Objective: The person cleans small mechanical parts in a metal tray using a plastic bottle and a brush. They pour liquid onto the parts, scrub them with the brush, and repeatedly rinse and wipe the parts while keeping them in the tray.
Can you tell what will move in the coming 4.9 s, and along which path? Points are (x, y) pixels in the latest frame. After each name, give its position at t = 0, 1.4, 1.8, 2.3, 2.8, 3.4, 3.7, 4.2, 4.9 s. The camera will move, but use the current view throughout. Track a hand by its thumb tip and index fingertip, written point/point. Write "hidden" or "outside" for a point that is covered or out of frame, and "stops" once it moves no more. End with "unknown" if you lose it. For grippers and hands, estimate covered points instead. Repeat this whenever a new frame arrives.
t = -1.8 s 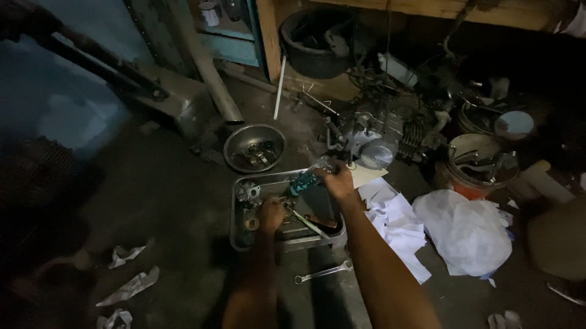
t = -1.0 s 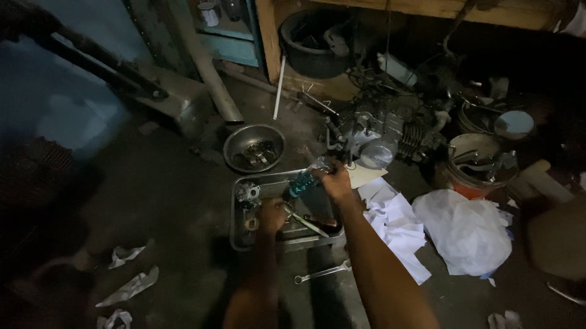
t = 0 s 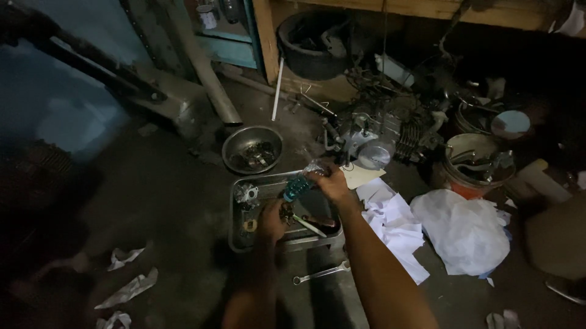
clear plastic bottle with blue cap: (303, 181) (304, 182) (305, 181) (302, 182) (306, 181) (306, 178) (311, 174) (309, 172) (313, 175)
small dark metal engine part: (285, 212) (286, 209) (284, 207) (283, 204) (286, 204) (286, 194) stops
left hand: (288, 212)/(284, 205) (295, 212)/(288, 201) (292, 209)/(284, 198) (290, 206)/(282, 197) (288, 204)/(286, 194) (293, 196)/(288, 183) (288, 195)/(285, 183) (292, 196)/(287, 190) (290, 196)/(287, 184)
right hand: (305, 174)/(317, 163) (304, 174)/(316, 165) (307, 172)/(320, 163) (307, 173)/(320, 165) (310, 172)/(324, 163) (313, 169)/(326, 162) (316, 166)/(328, 159) stops

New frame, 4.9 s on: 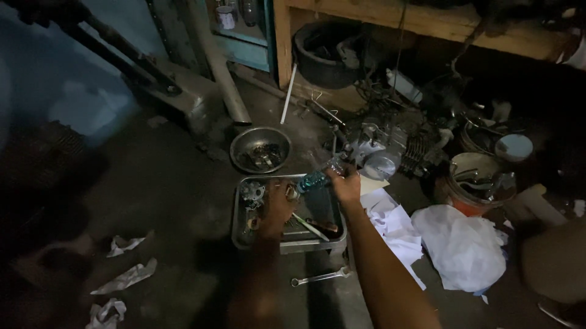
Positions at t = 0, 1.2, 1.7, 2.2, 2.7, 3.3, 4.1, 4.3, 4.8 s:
clear plastic bottle with blue cap: (320, 178) (318, 178) (320, 177) (333, 194) (320, 203) (324, 203) (321, 196) stops
small dark metal engine part: (290, 192) (296, 192) (292, 190) (294, 203) (300, 202) (300, 206) (308, 206) (307, 209) (302, 204)
left hand: (295, 198)/(292, 186) (303, 199)/(296, 190) (293, 182)/(291, 191) (292, 193)/(290, 201) (301, 194)/(296, 196) (301, 215)/(299, 200) (313, 215)/(307, 197) (314, 216)/(307, 201) (314, 204)/(301, 197)
right hand: (325, 170)/(337, 165) (327, 170)/(339, 165) (330, 167)/(342, 166) (352, 187)/(350, 187) (338, 195)/(336, 201) (348, 198)/(341, 202) (326, 229)/(332, 233) (325, 233)/(328, 231) (321, 231)/(320, 230)

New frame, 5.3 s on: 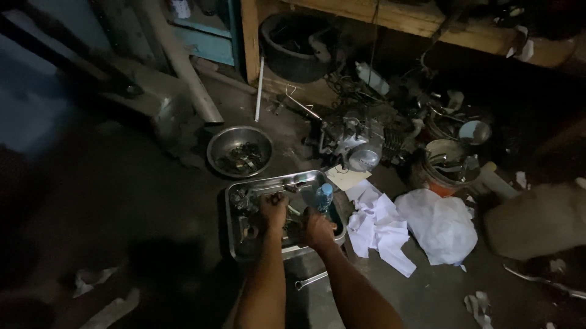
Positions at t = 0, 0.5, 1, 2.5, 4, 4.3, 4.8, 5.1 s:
white and green toothbrush: (298, 213) (296, 200) (291, 217) (283, 220) (285, 220) (285, 214) (289, 223) (285, 215)
small dark metal engine part: (277, 198) (277, 203) (272, 209) (271, 217) stops
left hand: (287, 198)/(275, 194) (282, 196)/(278, 197) (265, 194)/(266, 199) (271, 214)/(272, 203) (273, 211)/(270, 203) (272, 207)/(269, 200) (271, 217)/(271, 205) (270, 205)/(271, 204)
right hand: (304, 223)/(310, 217) (302, 212)/(306, 209) (298, 228)/(300, 222) (292, 235)/(291, 228) (292, 238)/(293, 234) (290, 231)/(290, 224) (291, 246)/(291, 230) (286, 234)/(286, 224)

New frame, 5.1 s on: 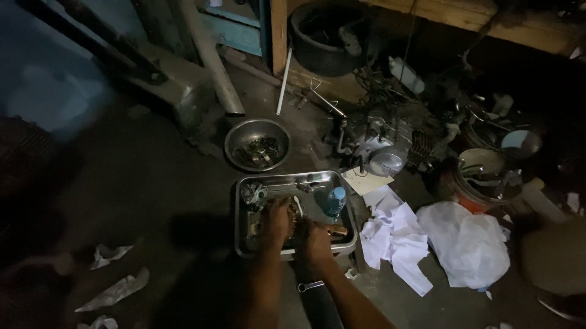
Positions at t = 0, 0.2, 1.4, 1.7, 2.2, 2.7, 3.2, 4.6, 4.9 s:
left hand: (288, 200)/(289, 200) (288, 205)/(288, 202) (290, 203)/(290, 207) (285, 213)/(289, 195) (286, 203)/(287, 207) (289, 210)/(289, 202) (285, 208)/(285, 205) (289, 199)/(291, 199) (287, 200)/(292, 207)
right hand: (301, 232)/(302, 221) (302, 244)/(304, 230) (299, 232)/(299, 219) (304, 242)/(303, 227) (307, 236)/(305, 224) (307, 233)/(304, 219) (311, 234)/(309, 222) (311, 232)/(306, 221) (308, 237)/(304, 223)

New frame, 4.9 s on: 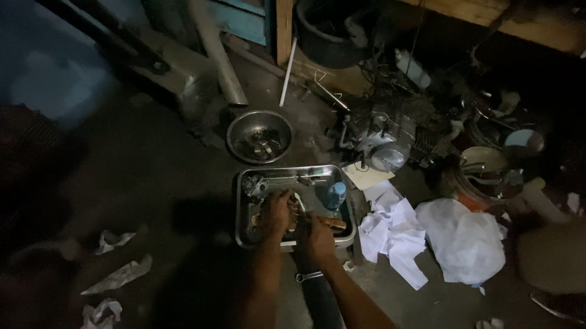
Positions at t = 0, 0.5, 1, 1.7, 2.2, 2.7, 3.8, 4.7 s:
left hand: (290, 194)/(295, 200) (293, 192)/(292, 196) (295, 190)/(293, 199) (288, 202)/(293, 188) (287, 200)/(289, 194) (289, 197)/(291, 194) (290, 203)/(293, 192) (297, 206)/(295, 200)

